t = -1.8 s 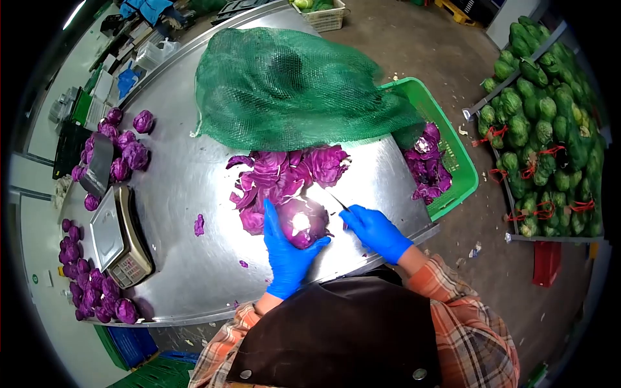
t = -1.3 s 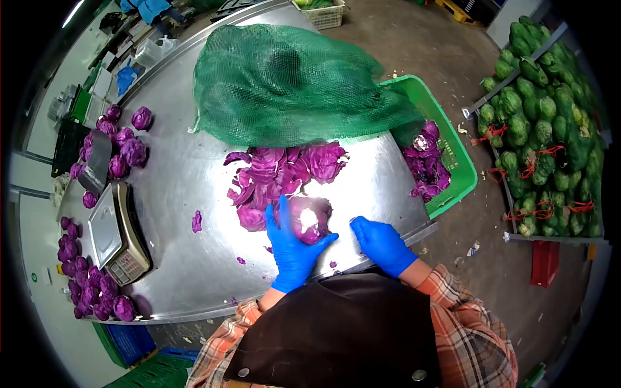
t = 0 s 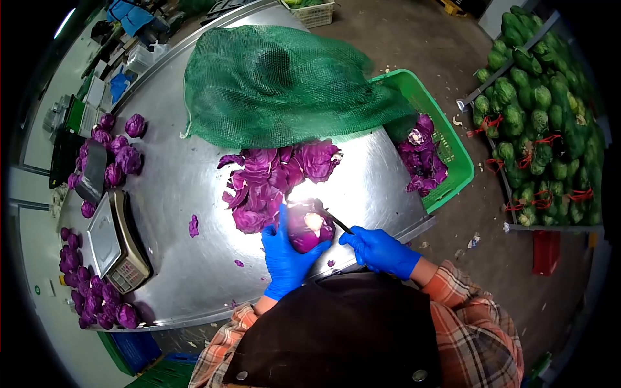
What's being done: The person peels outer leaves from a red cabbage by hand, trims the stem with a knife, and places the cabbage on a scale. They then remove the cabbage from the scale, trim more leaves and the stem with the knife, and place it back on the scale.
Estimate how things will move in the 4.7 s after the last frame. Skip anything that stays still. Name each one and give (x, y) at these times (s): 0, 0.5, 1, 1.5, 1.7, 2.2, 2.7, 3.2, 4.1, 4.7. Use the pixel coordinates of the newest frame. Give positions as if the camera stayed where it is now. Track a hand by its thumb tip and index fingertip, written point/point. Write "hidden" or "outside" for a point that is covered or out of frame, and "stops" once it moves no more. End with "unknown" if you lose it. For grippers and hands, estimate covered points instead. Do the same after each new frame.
red cabbage: (310, 228) (310, 229) (311, 228) (303, 226) (290, 229) (297, 232) (298, 236) (308, 245) (297, 228) (281, 240)
wooden-handled knife: (342, 225) (342, 222) (343, 189) (325, 198) (351, 184) (345, 241) (338, 223) (330, 203) (327, 224) (333, 202)
left hand: (326, 245)/(279, 206) (326, 247)/(277, 209) (326, 246)/(281, 207) (310, 230)/(283, 194) (294, 245)/(267, 196) (320, 247)/(272, 213) (317, 251)/(272, 211) (303, 269)/(296, 215) (304, 232)/(268, 210) (253, 250)/(250, 228)
right hand: (347, 240)/(343, 243) (352, 236)/(352, 244) (333, 211)/(336, 195) (330, 219)/(322, 201) (340, 198)/(341, 186) (306, 233)/(311, 206) (357, 184)/(360, 185) (331, 210)/(322, 203) (311, 233)/(304, 215) (304, 253)/(298, 213)

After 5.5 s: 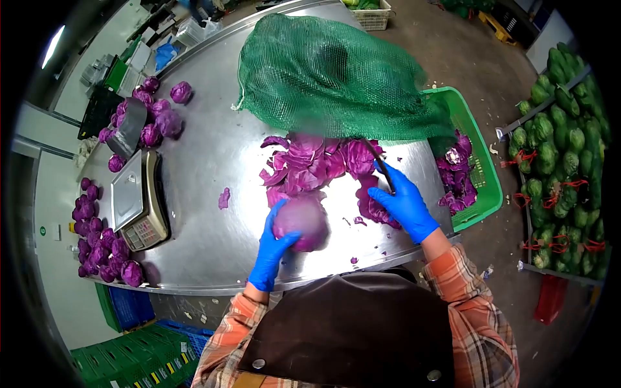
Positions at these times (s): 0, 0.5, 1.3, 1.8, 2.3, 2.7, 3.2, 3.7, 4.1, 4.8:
red cabbage: (301, 223) (304, 250) (328, 219) (314, 209) (311, 201) (221, 230) (115, 203) (112, 212) stops
wooden-handled knife: (385, 173) (336, 198) (359, 204) (350, 214) (357, 185) (413, 172) (233, 241) (294, 199) (217, 231) (224, 231)
left hand: (301, 232)/(284, 202) (322, 237)/(335, 207) (300, 216)/(341, 234) (326, 224)/(295, 191) (331, 222)/(292, 176) (193, 228)/(207, 203) (121, 200)/(102, 194) (157, 250)/(142, 240) (161, 251)/(154, 239) (111, 213)/(104, 199)
right hand: (371, 186)/(372, 166) (324, 229)/(316, 197) (354, 205)/(344, 201) (341, 200)/(335, 199) (350, 180)/(341, 180) (410, 157)/(407, 151) (225, 240)/(228, 240) (283, 183)/(283, 190) (216, 237)/(218, 242) (218, 233)/(221, 237)

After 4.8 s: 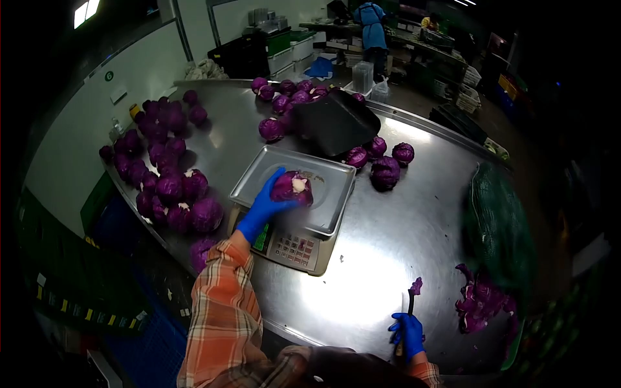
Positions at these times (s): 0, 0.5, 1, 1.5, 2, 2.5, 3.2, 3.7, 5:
red cabbage: (292, 191) (384, 304) (396, 322) (385, 313) (390, 322) (407, 307) (411, 308) (411, 311) (404, 320)
wooden-handled knife: (408, 316) (418, 303) (422, 319) (426, 316) (431, 311) (419, 307) (429, 298) (420, 309) (418, 313)
left hand: (298, 203)/(285, 170) (386, 298)/(400, 300) (404, 342)/(389, 318) (389, 310)/(384, 287) (382, 303)/(398, 311) (418, 323)/(406, 281) (416, 326)/(412, 291) (417, 330)/(414, 289) (407, 337)/(403, 303)
right hand: (403, 315)/(395, 317) (409, 310)/(410, 289) (412, 320)/(417, 303) (417, 316)/(413, 306) (425, 313)/(417, 305) (417, 313)/(419, 299) (427, 305)/(423, 301) (420, 313)/(424, 295) (424, 319)/(413, 315)

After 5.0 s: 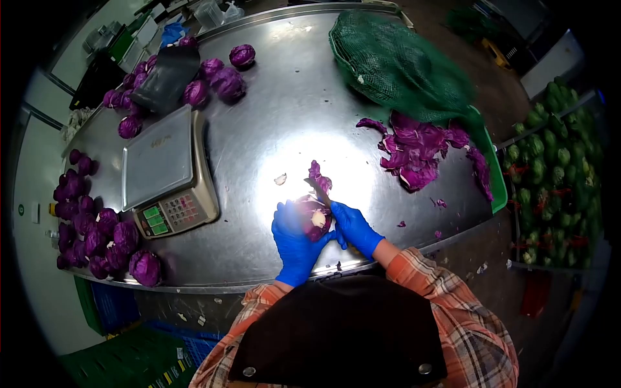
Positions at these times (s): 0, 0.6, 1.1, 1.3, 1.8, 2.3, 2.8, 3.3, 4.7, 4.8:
red cabbage: (310, 217) (301, 222) (304, 223) (302, 224) (303, 228) (303, 228) (303, 229) (311, 233) (303, 227) (301, 229)
wooden-handled knife: (325, 200) (322, 205) (324, 191) (323, 193) (339, 232) (337, 229) (339, 221) (333, 201) (354, 201) (370, 181)
left hand: (331, 233)/(288, 202) (321, 235)/(272, 205) (322, 239)/(276, 208) (321, 240)/(275, 203) (316, 245)/(275, 211) (319, 240)/(276, 213) (318, 242)/(274, 214) (325, 251)/(288, 212) (316, 242)/(276, 217) (315, 240)/(276, 216)
right hand: (333, 205)/(324, 204) (320, 216)/(320, 185) (317, 202)/(319, 197) (316, 204)/(318, 195) (348, 243)/(347, 245) (344, 239)/(346, 239) (350, 230)/(350, 234) (326, 221)/(329, 205) (353, 200)/(353, 199) (364, 186)/(366, 184)

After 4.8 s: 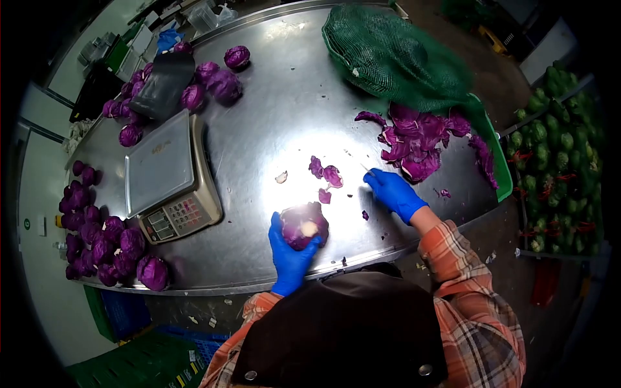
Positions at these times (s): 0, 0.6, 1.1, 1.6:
red cabbage: (304, 226) (300, 228) (301, 232) (287, 240)
wooden-handled knife: (371, 175) (348, 184) (326, 192) (280, 219)
left hand: (318, 237)/(277, 214) (313, 241)/(275, 216) (313, 254)/(279, 216) (294, 244)/(273, 219)
right hand: (365, 180)/(367, 178) (312, 200)/(313, 198) (320, 205)/(318, 207) (293, 231)/(287, 218)

